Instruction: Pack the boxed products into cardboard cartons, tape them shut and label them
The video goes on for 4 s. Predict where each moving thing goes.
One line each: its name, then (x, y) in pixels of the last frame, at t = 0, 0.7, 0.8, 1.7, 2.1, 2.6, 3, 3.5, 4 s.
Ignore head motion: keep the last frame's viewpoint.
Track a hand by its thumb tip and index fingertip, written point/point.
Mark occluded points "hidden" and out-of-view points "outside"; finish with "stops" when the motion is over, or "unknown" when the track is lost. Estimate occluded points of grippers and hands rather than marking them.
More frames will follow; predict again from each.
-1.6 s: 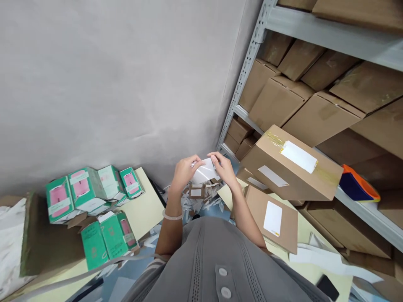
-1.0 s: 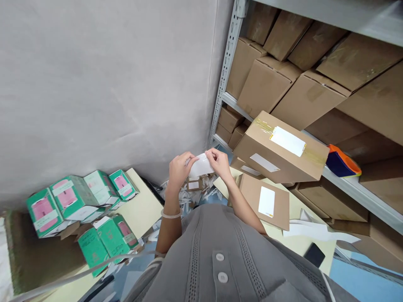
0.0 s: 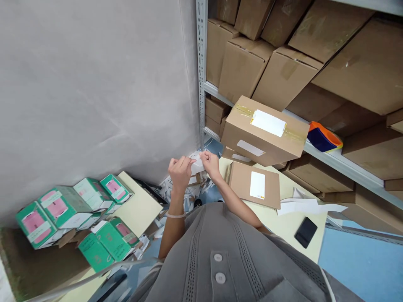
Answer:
brown carton with white label: (255, 185) (255, 185) (255, 185) (252, 184) (248, 190) (266, 225) (304, 301) outside outside
left hand: (195, 160)/(192, 168) (172, 158)/(169, 156) (177, 158)/(173, 156) (236, 175)/(229, 174) unknown
right hand: (200, 152)/(201, 161) (218, 154)/(216, 155) (226, 157)/(226, 155) unknown

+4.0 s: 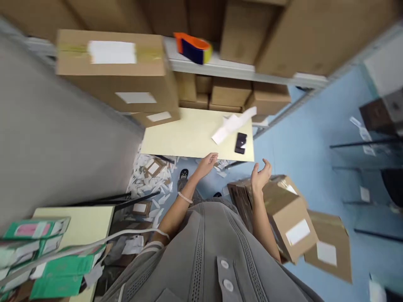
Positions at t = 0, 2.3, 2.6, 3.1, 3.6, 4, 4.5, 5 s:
large taped carton with labels: (115, 69) (277, 173) (378, 242) (370, 201) (313, 195) (319, 194) (315, 192) (315, 192)
right hand: (259, 165)/(264, 159) (338, 244)/(323, 231) outside (401, 257)/outside (337, 228)/(336, 228) (357, 230)/(365, 233) (262, 144)/(261, 143) (165, 100)/(172, 98)

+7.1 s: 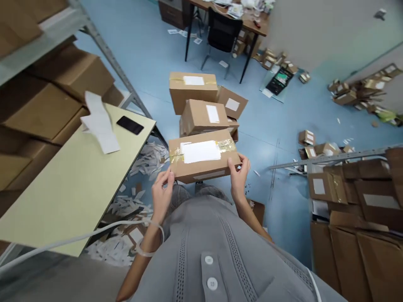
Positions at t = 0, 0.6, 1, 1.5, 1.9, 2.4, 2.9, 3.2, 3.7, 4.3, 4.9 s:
smaller taped carton with labels: (203, 155) (258, 124) (219, 89) (211, 96) stops
left hand: (172, 174)/(175, 170) (237, 125)/(234, 121) (208, 90)/(201, 84) (197, 144)/(190, 143) (168, 215)/(166, 214) (136, 271)/(149, 263) outside/(140, 296) (167, 301)/(164, 297) outside outside outside
right hand: (231, 160)/(235, 155) (288, 127)/(289, 128) (242, 99)/(244, 97) (242, 105)/(241, 101) (185, 137)/(180, 136) (126, 244)/(119, 245) (94, 253)/(91, 249) (87, 292)/(85, 291) outside outside outside

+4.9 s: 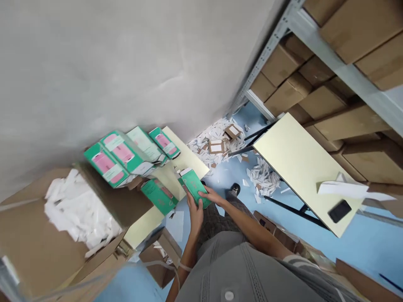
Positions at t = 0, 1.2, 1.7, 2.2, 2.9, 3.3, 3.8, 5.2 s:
green product box: (195, 188) (349, 195) (359, 198) (381, 192) outside outside outside outside
white bottle with steel lid and strap: hidden hidden hidden hidden hidden (333, 172) (342, 173) (342, 174)
left hand: (200, 198)/(189, 189) (312, 195)/(306, 186) (317, 197)/(308, 188) (318, 191)/(310, 184) (333, 178)/(325, 165) (334, 165)/(325, 168) (343, 168)/(343, 170) (337, 179)/(345, 171)
right hand: (198, 193)/(196, 188) (320, 192)/(312, 191) (319, 191)/(311, 189) unknown

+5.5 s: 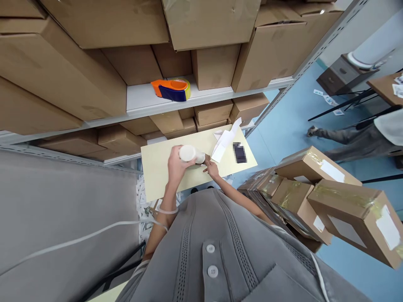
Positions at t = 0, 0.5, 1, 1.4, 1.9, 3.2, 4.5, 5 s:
green product box: (205, 160) (193, 158) stops
white bottle with steel lid and strap: (191, 154) (168, 156) (171, 148) (182, 142) (163, 150) (143, 155) (142, 156) (175, 157)
left hand: (194, 159)/(184, 150) (149, 163)/(152, 159) (160, 159)/(170, 154) (178, 155)/(192, 163) (168, 147)/(164, 141) (138, 157)/(151, 147) (147, 155)/(149, 147) (179, 178)/(152, 146)
right hand: (206, 161)/(203, 166) (211, 162)/(208, 166) (193, 151)/(188, 142) (180, 153)/(180, 138) (173, 163)/(173, 137) (173, 170)/(155, 158) (171, 156)/(167, 143) (189, 150)/(173, 163)

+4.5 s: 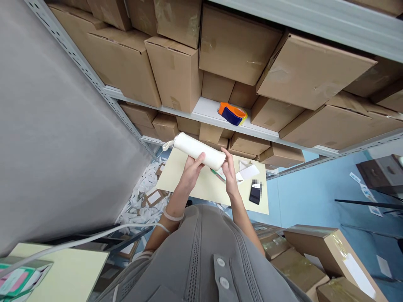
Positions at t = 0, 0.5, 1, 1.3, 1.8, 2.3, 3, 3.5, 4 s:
white bottle with steel lid and strap: (199, 151) (220, 165) (222, 154) (207, 158) (206, 156) (210, 163) (209, 170) (209, 168) (205, 171)
left hand: (204, 153)/(203, 146) (223, 183)/(214, 148) (217, 167)/(212, 148) (204, 157)/(209, 153) (209, 164)/(204, 151) (212, 170)/(207, 142) (217, 173)/(212, 149) (207, 162)/(202, 151) (189, 153)/(199, 158)
right hand: (223, 163)/(220, 151) (230, 165)/(211, 168) (232, 175)/(230, 161) (215, 178)/(216, 171) (238, 170)/(220, 163) (229, 168)/(219, 168) (221, 168)/(213, 179) (231, 170)/(219, 169) (209, 186)/(215, 166)

